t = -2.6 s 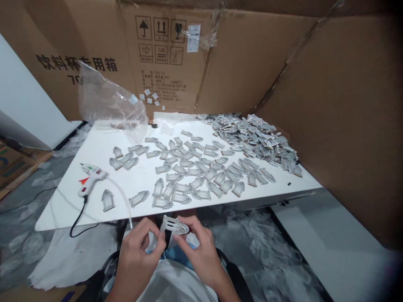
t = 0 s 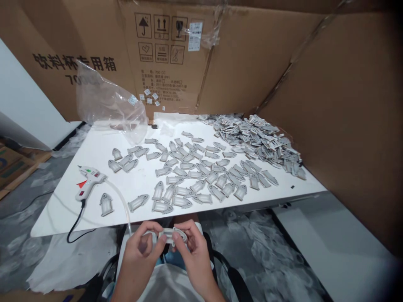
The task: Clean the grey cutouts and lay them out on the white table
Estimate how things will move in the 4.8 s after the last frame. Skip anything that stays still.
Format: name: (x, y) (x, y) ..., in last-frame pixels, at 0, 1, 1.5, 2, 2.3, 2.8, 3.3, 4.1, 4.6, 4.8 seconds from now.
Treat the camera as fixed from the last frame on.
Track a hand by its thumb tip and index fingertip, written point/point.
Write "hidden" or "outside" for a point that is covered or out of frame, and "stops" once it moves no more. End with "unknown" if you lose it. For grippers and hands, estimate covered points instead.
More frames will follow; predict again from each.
grey arched window cutout: (173, 236) (209, 140) hidden hidden hidden hidden hidden hidden hidden hidden
grey arched window cutout: hidden hidden hidden (208, 176) (177, 237) (177, 266) (175, 273) (174, 273) (177, 262) (176, 260)
grey arched window cutout: hidden hidden hidden (205, 183) (188, 264) outside outside outside stops
right hand: (174, 234)/(174, 231) (209, 134)/(211, 133) (226, 134)/(227, 132) (213, 169)/(215, 166) (180, 223)/(178, 228) (171, 257)/(167, 248) (175, 249)/(163, 253) (175, 248)/(160, 254) (175, 247)/(164, 249) (174, 250)/(163, 247)

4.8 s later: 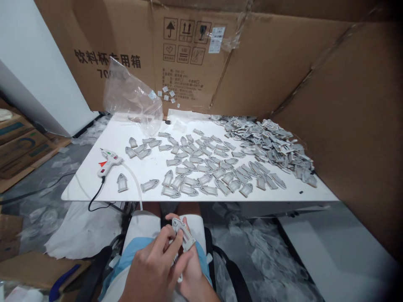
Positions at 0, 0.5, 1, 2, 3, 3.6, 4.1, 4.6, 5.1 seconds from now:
grey arched window cutout: (183, 233) (180, 224) (163, 190) (171, 192) stops
grey arched window cutout: (179, 273) (180, 248) (180, 229) (183, 206) (175, 212) (172, 211) stops
left hand: (184, 249)/(184, 235) (171, 237)/(180, 227) (160, 191)/(163, 191) (159, 199)/(156, 190) (173, 215)/(170, 223) (170, 217)/(169, 222) (169, 213)/(167, 220) (172, 215)/(166, 217) (174, 213)/(171, 220)
right hand: (182, 223)/(172, 222) (186, 213)/(169, 213) (180, 204)/(168, 208) (183, 216)/(186, 206) (179, 211)/(176, 211) (176, 210)/(174, 210) (176, 209)/(174, 209) (177, 210)/(175, 209) (175, 212)/(174, 206)

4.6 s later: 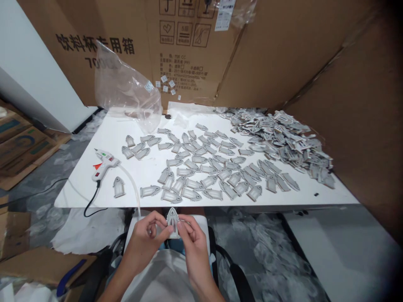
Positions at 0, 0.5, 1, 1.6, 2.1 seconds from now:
grey arched window cutout: (173, 222) (171, 221) (171, 214) (139, 131) (142, 130)
left hand: (172, 225)/(166, 226) (174, 224)/(171, 230) (168, 214)/(166, 212) (139, 135)/(137, 131) (153, 150)/(150, 150)
right hand: (178, 221)/(176, 218) (175, 225)/(174, 214) (177, 221)/(176, 211) (182, 224)/(174, 223) (196, 205)/(190, 206)

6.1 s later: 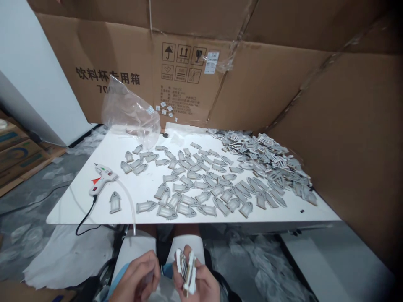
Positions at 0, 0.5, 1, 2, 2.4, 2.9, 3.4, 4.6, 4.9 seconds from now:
grey arched window cutout: (191, 273) (172, 275) (165, 271) (161, 261) stops
grey arched window cutout: (184, 267) (167, 270) (167, 260) (165, 250) stops
grey arched window cutout: (179, 262) (162, 267) (163, 253) (159, 247) (158, 246) (159, 247) (159, 248) (161, 246) (162, 245)
left hand: (158, 254)/(152, 281) (148, 264)/(147, 288) (156, 274)/(154, 285) (154, 259)/(152, 266) (160, 268)/(154, 276) (152, 260)/(152, 270) (163, 262)/(159, 265) (167, 259)/(154, 261) (163, 261)/(151, 266)
right hand: (191, 265)/(187, 253) (172, 259)/(170, 255) (173, 251)/(174, 249) (173, 248)/(167, 249) (171, 248)/(167, 252) (172, 248)/(169, 252) (171, 249)/(169, 252) (174, 247)/(169, 251) (173, 247)/(171, 249)

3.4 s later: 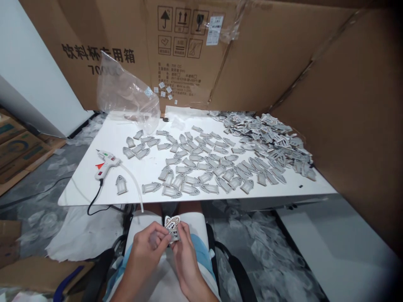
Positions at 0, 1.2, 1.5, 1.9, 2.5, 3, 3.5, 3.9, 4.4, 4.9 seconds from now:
grey arched window cutout: (171, 235) (169, 235) (170, 236) (172, 240) (162, 155) (166, 154) stops
grey arched window cutout: (173, 224) (173, 223) (174, 222) (176, 223) (186, 229) (189, 227) (193, 226) (188, 223) (182, 226) (173, 230)
grey arched window cutout: (167, 222) (169, 221) (170, 220) (172, 219) (180, 224) (182, 222) (186, 224) (179, 220) (177, 221) (177, 226)
left hand: (172, 234)/(168, 237) (175, 231)/(163, 233) (171, 234)/(161, 238) (170, 233)/(160, 244) (160, 153)/(157, 159) (164, 154)/(165, 152) (162, 154)/(168, 158) (167, 214)/(168, 220) unknown
right hand: (179, 223)/(176, 226) (181, 221)/(176, 225) (180, 221)/(178, 223) (182, 219)/(180, 222) (191, 219)/(187, 226) (192, 218)/(188, 224) (189, 220)/(187, 224) (186, 214)/(181, 220) (182, 216)/(176, 226) (173, 219)/(164, 230)

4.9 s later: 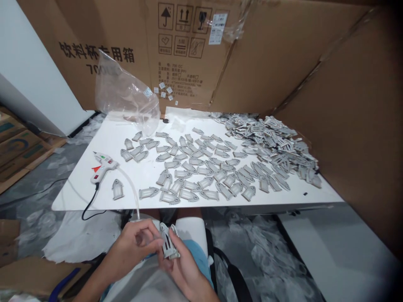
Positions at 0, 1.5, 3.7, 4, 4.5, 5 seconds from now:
grey arched window cutout: (168, 242) (166, 241) (119, 137) stops
grey arched window cutout: (174, 235) (173, 232) (187, 221) (176, 225) (173, 240) (171, 238)
left hand: (163, 238)/(158, 242) (162, 234)/(162, 239) (143, 174)/(144, 173) (164, 227)/(162, 229) (173, 240)/(168, 239) (175, 239)/(172, 235)
right hand: (170, 228)/(160, 239) (168, 225)/(161, 239) (191, 204)/(172, 208) (186, 208)/(163, 216) (180, 217)/(168, 249) (178, 217)/(165, 246)

